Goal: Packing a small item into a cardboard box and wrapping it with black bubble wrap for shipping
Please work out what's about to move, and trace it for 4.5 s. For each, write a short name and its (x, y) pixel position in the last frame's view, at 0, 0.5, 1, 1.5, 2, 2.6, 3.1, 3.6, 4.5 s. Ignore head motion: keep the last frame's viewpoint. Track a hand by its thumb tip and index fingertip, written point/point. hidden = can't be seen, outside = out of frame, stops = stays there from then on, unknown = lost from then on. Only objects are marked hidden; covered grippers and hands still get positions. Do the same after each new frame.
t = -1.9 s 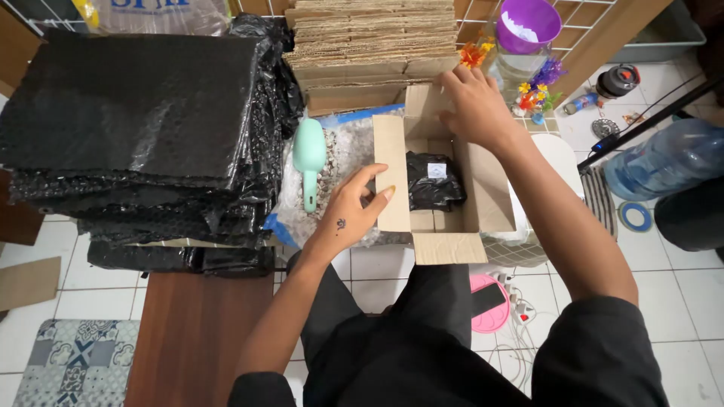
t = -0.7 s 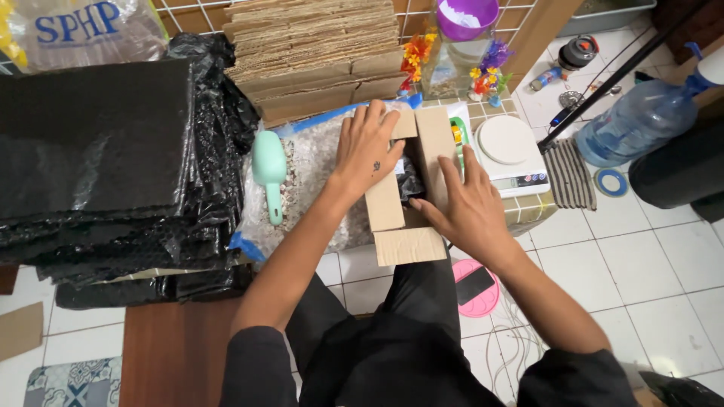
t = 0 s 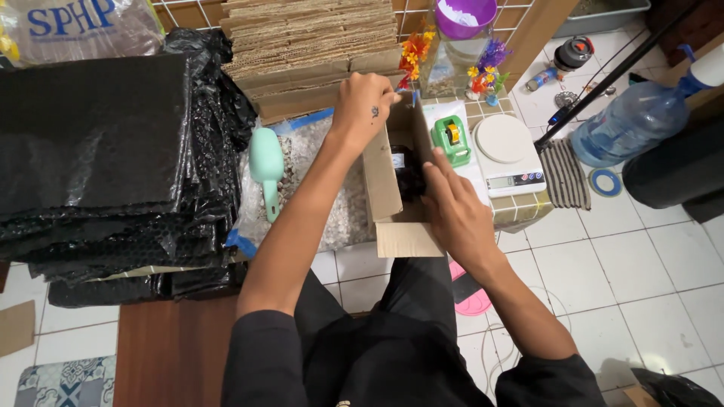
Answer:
small cardboard box: (400, 179) (395, 172) (392, 162) (396, 157) (392, 153) (388, 150) (393, 156) (375, 165) (339, 182)
left hand: (390, 96)/(390, 97) (396, 108)/(395, 109) (377, 139)/(395, 118) (401, 259)/(405, 197) (393, 188)/(383, 159) (399, 193)/(395, 171) (379, 194)/(382, 178) (336, 164)/(328, 145) (232, 191)/(208, 168)
right hand: (431, 200)/(428, 164) (409, 205)/(398, 191) (416, 186)/(401, 167) (414, 179)/(416, 177) (434, 171)/(430, 176) (413, 191)/(410, 185) (417, 110)/(415, 99) (424, 149)/(437, 148) (339, 163)/(336, 132)

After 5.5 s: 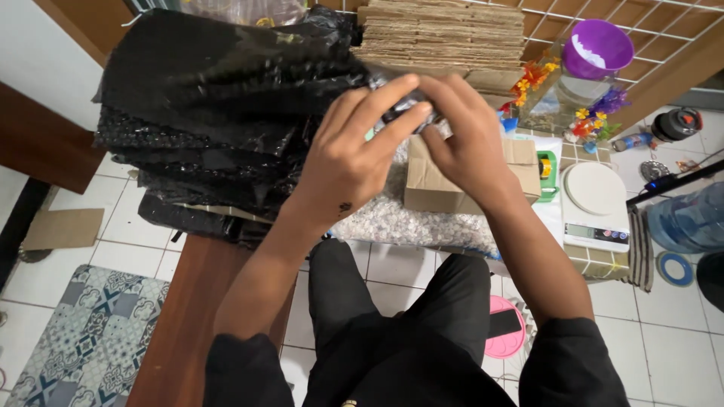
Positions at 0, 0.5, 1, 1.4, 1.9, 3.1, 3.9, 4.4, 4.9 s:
black bubble wrap sheet: (243, 74) (418, 55) (465, 137) (469, 138) (445, 147) (467, 107) (466, 131) (459, 118) (488, 133)
left hand: (402, 132)/(424, 107) (408, 115)/(409, 88) (448, 127)/(432, 145) (468, 153)/(452, 162) (454, 200)/(435, 206) (353, 90)/(360, 71) (361, 104)/(372, 70) (363, 102)/(351, 62) (364, 87)/(354, 71)
right hand: (422, 118)/(412, 81) (574, 73)/(567, 77) (559, 186)/(561, 153) (588, 154)/(596, 122) (545, 96)/(552, 88) (723, 14)/(717, 18) (620, 97)/(637, 85) (579, 98)/(591, 81) (681, 144)/(700, 124)

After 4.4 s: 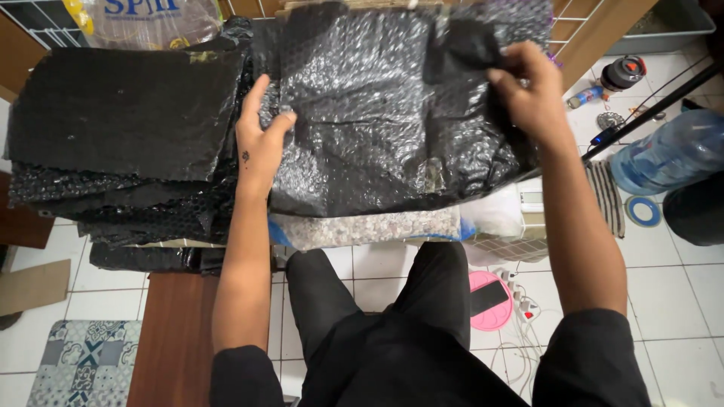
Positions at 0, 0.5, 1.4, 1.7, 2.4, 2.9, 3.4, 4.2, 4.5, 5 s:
black bubble wrap sheet: (398, 113) (429, 123) (443, 153) (444, 159) (438, 116) (414, 102) (414, 121) (412, 139) (403, 159) (383, 169)
left hand: (287, 119)/(266, 81) (287, 103)/(274, 89) (358, 96)/(363, 68) (346, 94)/(356, 76) outside outside (386, 37)/(379, 37) (403, 217)/(398, 230) (398, 283)/(403, 282) (399, 329)/(402, 314)
right hand: (495, 78)/(502, 60) (595, 105)/(605, 84) (611, 223)/(606, 209) (607, 237)/(603, 224) (594, 244)/(595, 227) (510, 249)/(520, 239) (549, 245)/(575, 234) (515, 211)/(538, 180) (536, 194)/(542, 179) (506, 170)/(500, 173)

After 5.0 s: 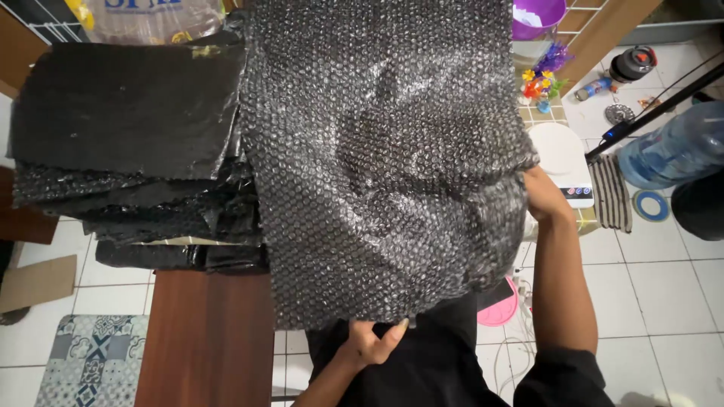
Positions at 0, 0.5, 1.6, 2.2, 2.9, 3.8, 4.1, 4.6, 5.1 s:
small cardboard box: hidden hidden (579, 115) (395, 166) (393, 164) (395, 164) (393, 158) (393, 158) hidden
black bubble wrap sheet: (387, 164) (383, 155) (378, 152) (384, 175) (385, 172) (381, 171) (380, 162) (378, 112) (385, 117)
left hand: (401, 324)/(404, 309) (392, 306)/(394, 306) (393, 308)/(389, 326) (375, 322)/(380, 336) (384, 318)/(393, 321) (392, 320)/(402, 315) (387, 296)/(398, 283) (385, 184)/(414, 191) (334, 141)/(332, 136)
right hand: (512, 167)/(506, 170) (516, 140)/(508, 133) (667, 162)/(666, 128) (460, 160)/(458, 142) (459, 156)/(455, 139) (465, 151)/(457, 142) (466, 165)/(474, 140) (487, 219)/(477, 183) (495, 135)/(492, 119)

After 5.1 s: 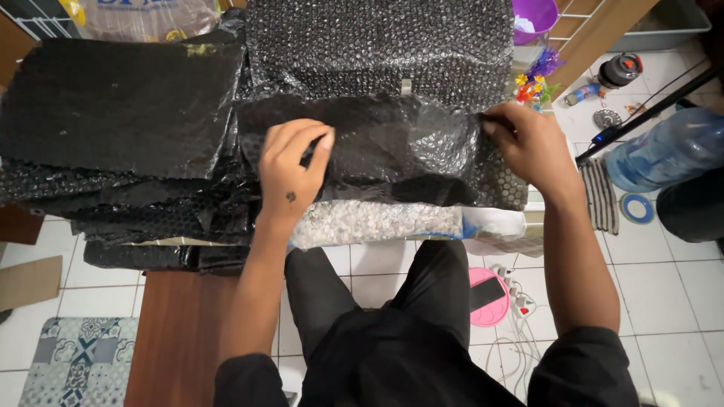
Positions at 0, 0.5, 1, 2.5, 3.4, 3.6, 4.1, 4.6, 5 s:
left hand: (332, 136)/(330, 131) (273, 180)/(248, 161) (252, 180)/(248, 171) (422, 186)/(411, 120) (420, 189)/(408, 116) (422, 195)/(416, 119) (430, 206)/(425, 123) (427, 208)/(423, 124) (437, 208)/(422, 121)
right hand: (490, 132)/(487, 117) (490, 110)/(491, 103) (495, 100)/(505, 100) (509, 88)/(515, 91) (417, 63)/(417, 55) (419, 50)/(423, 44) (425, 36)/(429, 33) (429, 39)/(436, 36) (432, 40)/(437, 36)

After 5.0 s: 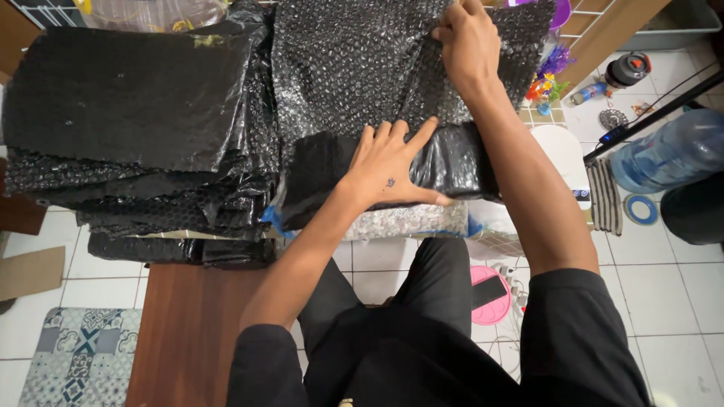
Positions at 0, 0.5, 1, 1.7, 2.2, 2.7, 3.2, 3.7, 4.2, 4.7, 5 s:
black bubble wrap sheet: (394, 113) (395, 114) (396, 118) (399, 117) (404, 118) (409, 116) (407, 115) (408, 116) (411, 117) (406, 117) (402, 117)
left hand: (444, 205)/(431, 116) (437, 143)/(427, 133) (439, 152)/(433, 140) (439, 146)/(431, 138) (437, 148)/(440, 141) (445, 152)/(451, 132) (455, 153)/(446, 134) (451, 143)/(440, 133) (457, 139)/(446, 109) (420, 137)/(438, 89) (408, 136)/(427, 80)
right hand: (441, 33)/(447, 29) (437, 33)/(445, 28) (438, 44)/(444, 38) (455, 53)/(467, 52) (476, 158)/(478, 148) (498, 153)/(499, 134) (486, 139)/(495, 122) (540, 165)/(551, 89) (522, 149)/(524, 105) (435, 140)/(440, 121) (438, 135)/(429, 120)

